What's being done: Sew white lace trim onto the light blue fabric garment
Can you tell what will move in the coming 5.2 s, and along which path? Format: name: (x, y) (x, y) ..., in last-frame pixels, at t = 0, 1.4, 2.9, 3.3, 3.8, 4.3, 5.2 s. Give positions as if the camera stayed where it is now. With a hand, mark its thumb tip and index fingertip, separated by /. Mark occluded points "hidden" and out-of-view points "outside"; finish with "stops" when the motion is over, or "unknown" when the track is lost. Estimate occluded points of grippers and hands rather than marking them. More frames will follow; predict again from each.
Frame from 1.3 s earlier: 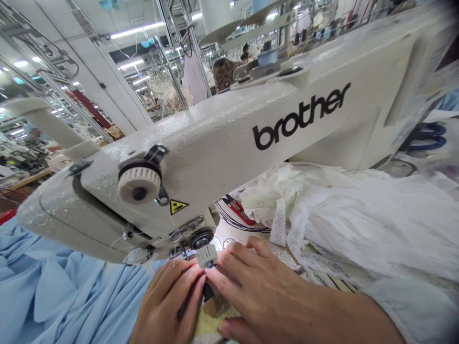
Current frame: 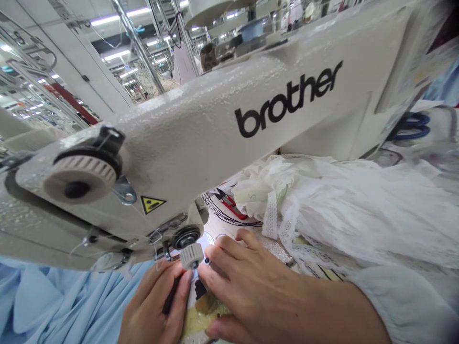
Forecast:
light blue fabric garment: (79, 306) (64, 311) (61, 322) (62, 321) (64, 321) (67, 322) (63, 317)
left hand: (186, 280)/(189, 269) (185, 275)/(194, 264) (184, 283)/(197, 264) (185, 277)/(194, 260) (187, 277)/(196, 262) (186, 276)/(192, 258) (184, 276)/(194, 257)
right hand: (207, 332)/(212, 280) (207, 327)/(209, 279) (206, 317)/(213, 279) (205, 317)/(214, 281) (205, 318)/(209, 280) (203, 318)/(201, 275) (204, 317)/(209, 279)

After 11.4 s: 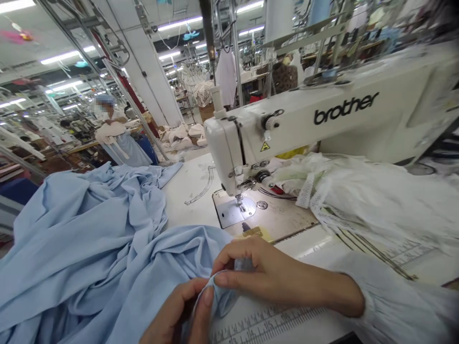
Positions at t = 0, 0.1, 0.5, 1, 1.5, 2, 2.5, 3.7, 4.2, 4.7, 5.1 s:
light blue fabric garment: (133, 272) (147, 256) (197, 222) (201, 217) (204, 216) (201, 216) (197, 220) (219, 222) (221, 220) (222, 219) (196, 213)
right hand: (213, 284)/(212, 283) (229, 251)/(230, 258) (254, 210)/(256, 213) (258, 212)/(256, 215) (260, 214)/(254, 215) (256, 221)/(256, 224) (264, 229)/(257, 230) (252, 218)/(250, 223) (252, 217)/(249, 220) stops

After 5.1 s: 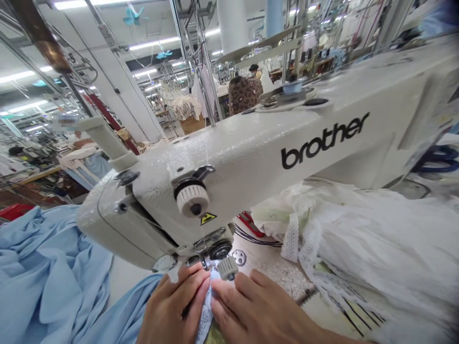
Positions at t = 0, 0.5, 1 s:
light blue fabric garment: (125, 315) (122, 317) (115, 322)
left hand: (203, 287)/(209, 279) (201, 282)/(202, 287) (201, 283)/(211, 279)

